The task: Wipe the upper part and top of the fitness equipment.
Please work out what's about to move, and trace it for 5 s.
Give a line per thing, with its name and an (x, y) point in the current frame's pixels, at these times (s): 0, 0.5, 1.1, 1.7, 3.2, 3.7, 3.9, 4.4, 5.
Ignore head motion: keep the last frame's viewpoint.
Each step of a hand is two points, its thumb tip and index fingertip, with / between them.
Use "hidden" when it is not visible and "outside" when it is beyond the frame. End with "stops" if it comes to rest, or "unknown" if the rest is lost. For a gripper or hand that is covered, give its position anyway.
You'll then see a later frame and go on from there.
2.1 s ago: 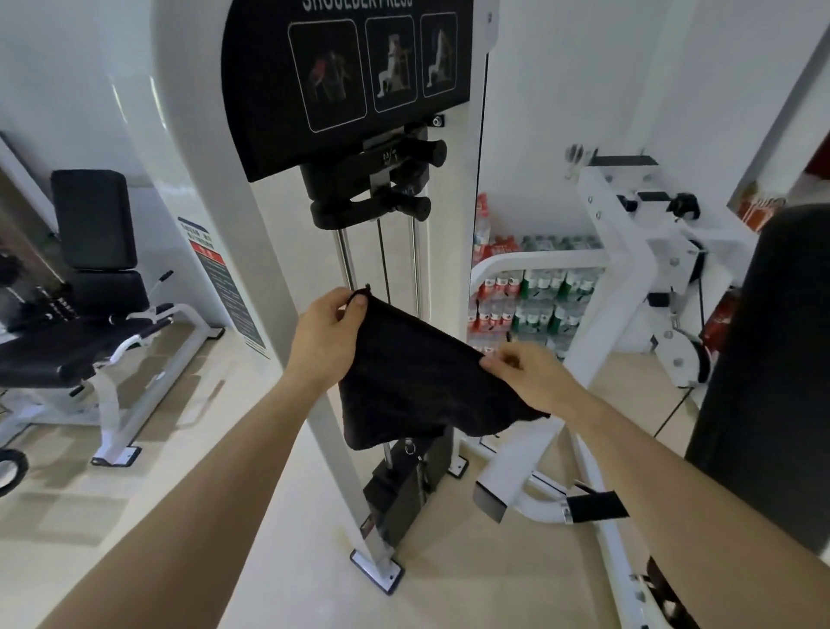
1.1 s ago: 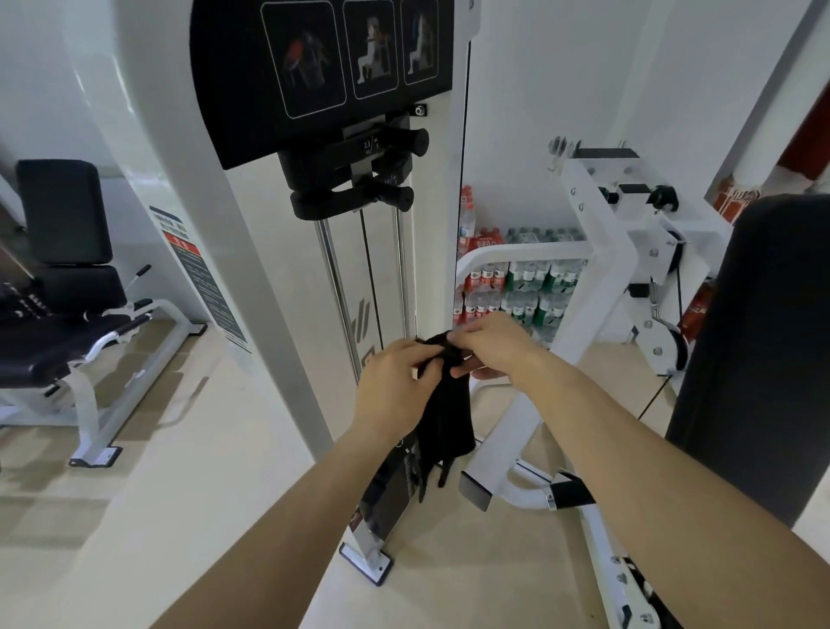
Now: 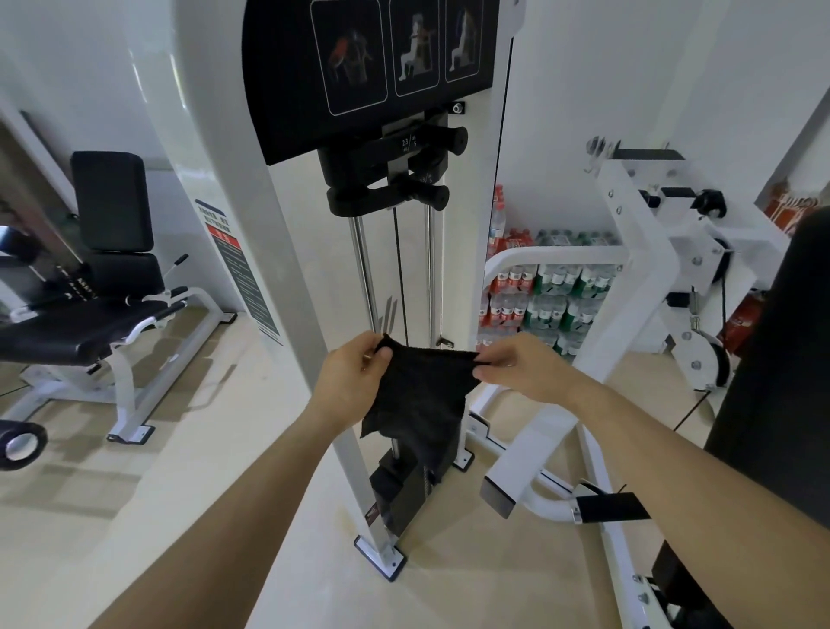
black cleaning cloth: (423, 399) (424, 397) (416, 392) (429, 395) (426, 374) (396, 330) (348, 255) (306, 246) (258, 232)
left hand: (384, 347)/(391, 355) (372, 340)/(378, 356) (356, 314)/(370, 327) (400, 377)/(357, 316) (382, 349)/(378, 348) (338, 312)/(340, 309) (255, 275)/(264, 281) (220, 239)/(238, 248) (208, 234)/(225, 244)
right hand: (475, 375)/(467, 374) (472, 347)/(472, 343) (445, 377)/(441, 337) (457, 376)/(450, 331) (431, 333)/(429, 336) (411, 268)/(398, 286) (386, 205)/(365, 232) (336, 204)/(286, 208) (233, 186)/(271, 166)

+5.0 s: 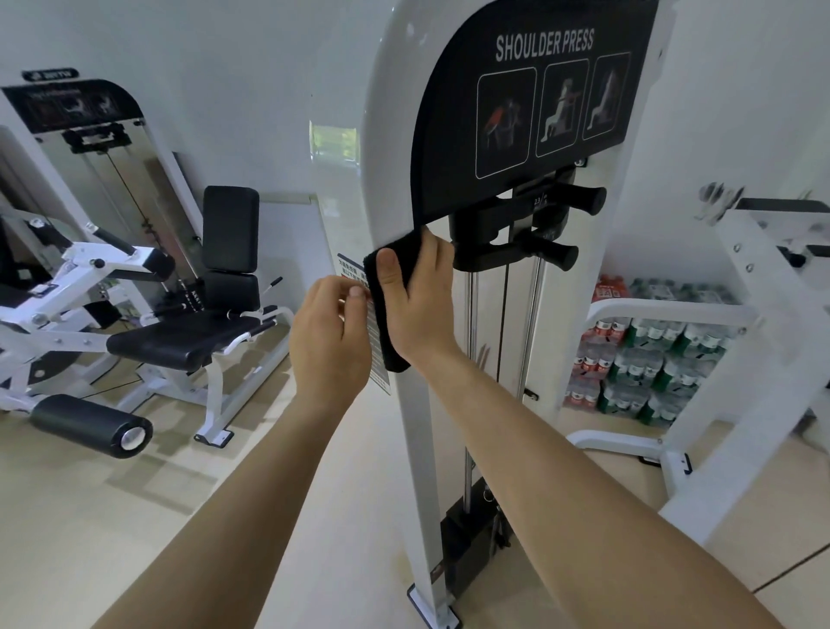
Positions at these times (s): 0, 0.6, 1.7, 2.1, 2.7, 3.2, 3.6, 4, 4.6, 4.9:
black cleaning cloth: (393, 288) (389, 290) (400, 353) (411, 408) (419, 471) (421, 487) (426, 522) (425, 518) (430, 549) (432, 550)
left hand: (350, 289)/(363, 299) (354, 290)/(357, 284) (385, 363)/(387, 372) (396, 415)/(395, 423) (407, 480)/(408, 486) (411, 497)/(414, 510) (417, 529)/(418, 536) (415, 529)/(420, 538) (421, 553)/(424, 566) (427, 558)/(424, 563)
right hand: (383, 247)/(409, 223) (399, 245)/(397, 247) (404, 325)/(406, 314) (422, 394)/(415, 375) (424, 462)/(422, 449) (429, 477)/(427, 457) (430, 518)/(429, 491) (427, 514)/(432, 484) (432, 540)/(432, 518) (434, 547)/(433, 519)

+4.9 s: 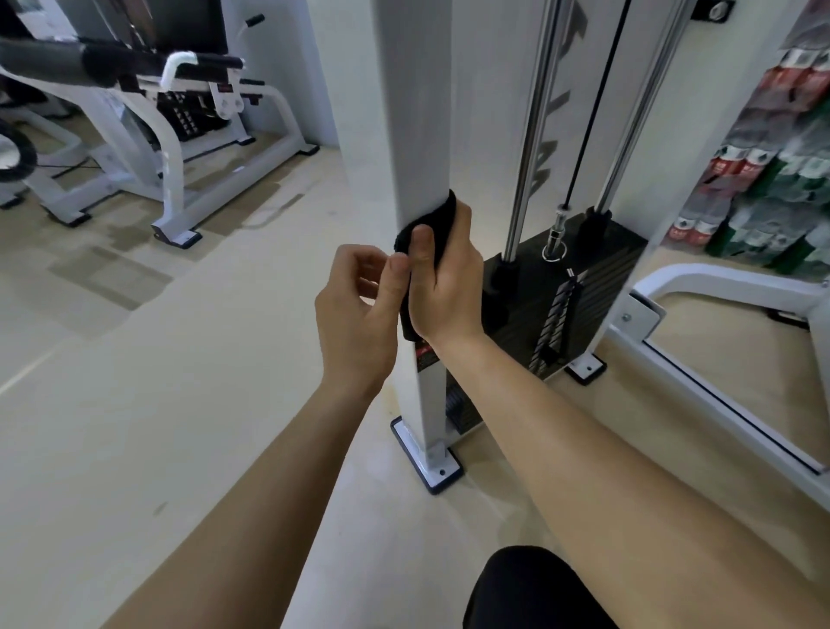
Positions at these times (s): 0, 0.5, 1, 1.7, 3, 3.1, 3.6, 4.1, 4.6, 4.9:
black cleaning cloth: (418, 253) (418, 307) (420, 345) (423, 401) (427, 415) (428, 418) (428, 450) (423, 404) (344, 444) hidden
left hand: (400, 250)/(393, 270) (391, 298)/(392, 327) (399, 341)/(406, 357) (409, 396)/(412, 403) (419, 425)/(421, 430) (417, 428)/(421, 435) (420, 452)/(421, 466) (409, 416)/(423, 415) (342, 346)/(347, 369) unknown
right hand: (422, 216)/(432, 201) (433, 262)/(437, 240) (432, 322)/(433, 298) (433, 380)/(434, 359) (436, 399)/(432, 383) (438, 404)/(434, 389) (438, 433)/(440, 418) (434, 383)/(445, 359) (407, 354)/(404, 336) unknown

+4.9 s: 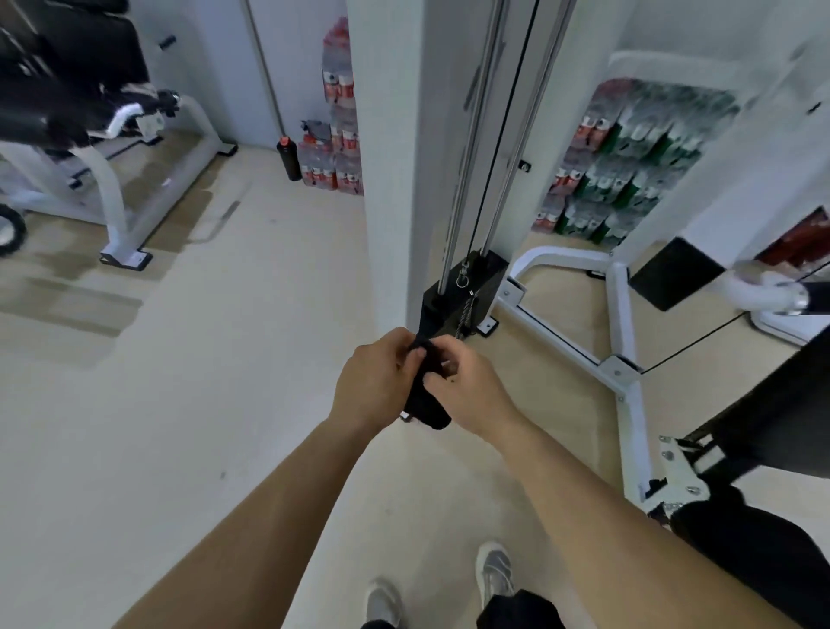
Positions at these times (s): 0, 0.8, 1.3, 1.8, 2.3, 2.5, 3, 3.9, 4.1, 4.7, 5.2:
black cleaning cloth: (425, 386) (630, 220) (722, 93) outside outside outside outside outside outside outside outside
left hand: (417, 345)/(418, 353) (629, 107)/(644, 159) outside outside outside outside outside outside outside outside outside
right hand: (429, 373)/(416, 356) (654, 149)/(671, 149) (794, 13)/outside outside outside outside outside outside outside outside outside

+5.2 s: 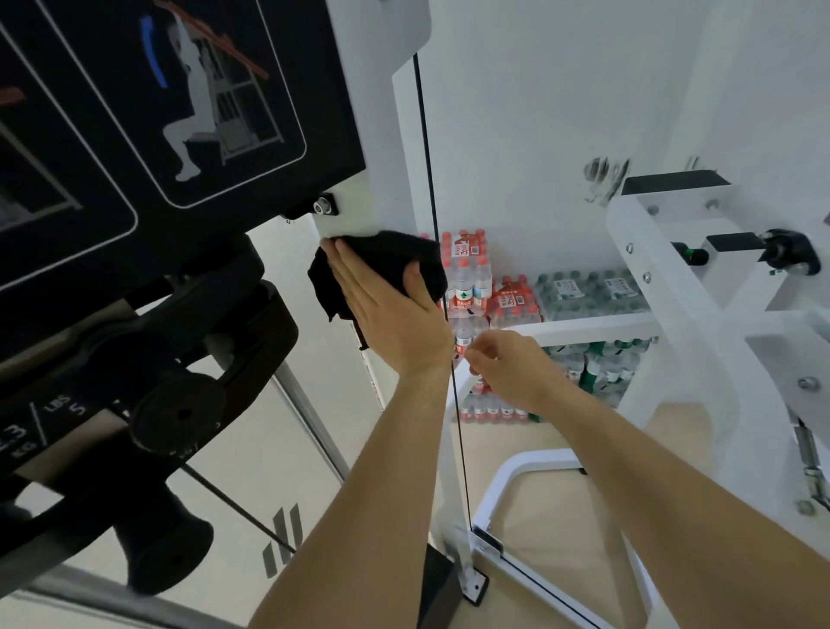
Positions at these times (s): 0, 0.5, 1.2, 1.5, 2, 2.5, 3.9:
black cleaning cloth: (379, 274) (376, 280) (395, 341) (397, 351) (405, 370) (413, 399) (435, 466)
left hand: (402, 256)/(340, 250) (403, 265)/(337, 250) (422, 335)/(370, 311) (424, 346)/(373, 323) (431, 370)/(380, 346) (436, 406)/(392, 374) (449, 467)/(414, 449)
right hand: (471, 347)/(466, 361) (450, 347)/(448, 358) (460, 384)/(454, 395) (467, 408)/(463, 415) (462, 430)/(467, 431) (463, 447)/(457, 449) (483, 487)/(484, 467)

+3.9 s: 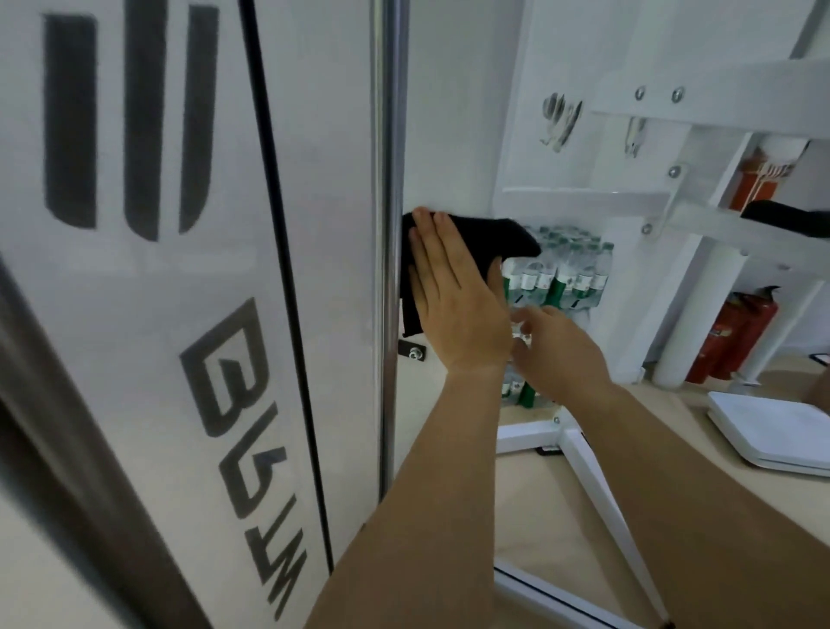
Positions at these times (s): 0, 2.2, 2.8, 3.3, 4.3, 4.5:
black cleaning cloth: (464, 253) (438, 496) (436, 545) (436, 573) (475, 605) outside
left hand: (490, 251)/(429, 222) (449, 500)/(405, 490) (440, 553)/(415, 551) (442, 577)/(414, 578) (477, 619)/(460, 588) outside
right hand: (516, 336)/(510, 314) (491, 543)/(486, 526) (477, 583)/(467, 565) (493, 614)/(475, 593) outside/(493, 603) outside/(489, 605)

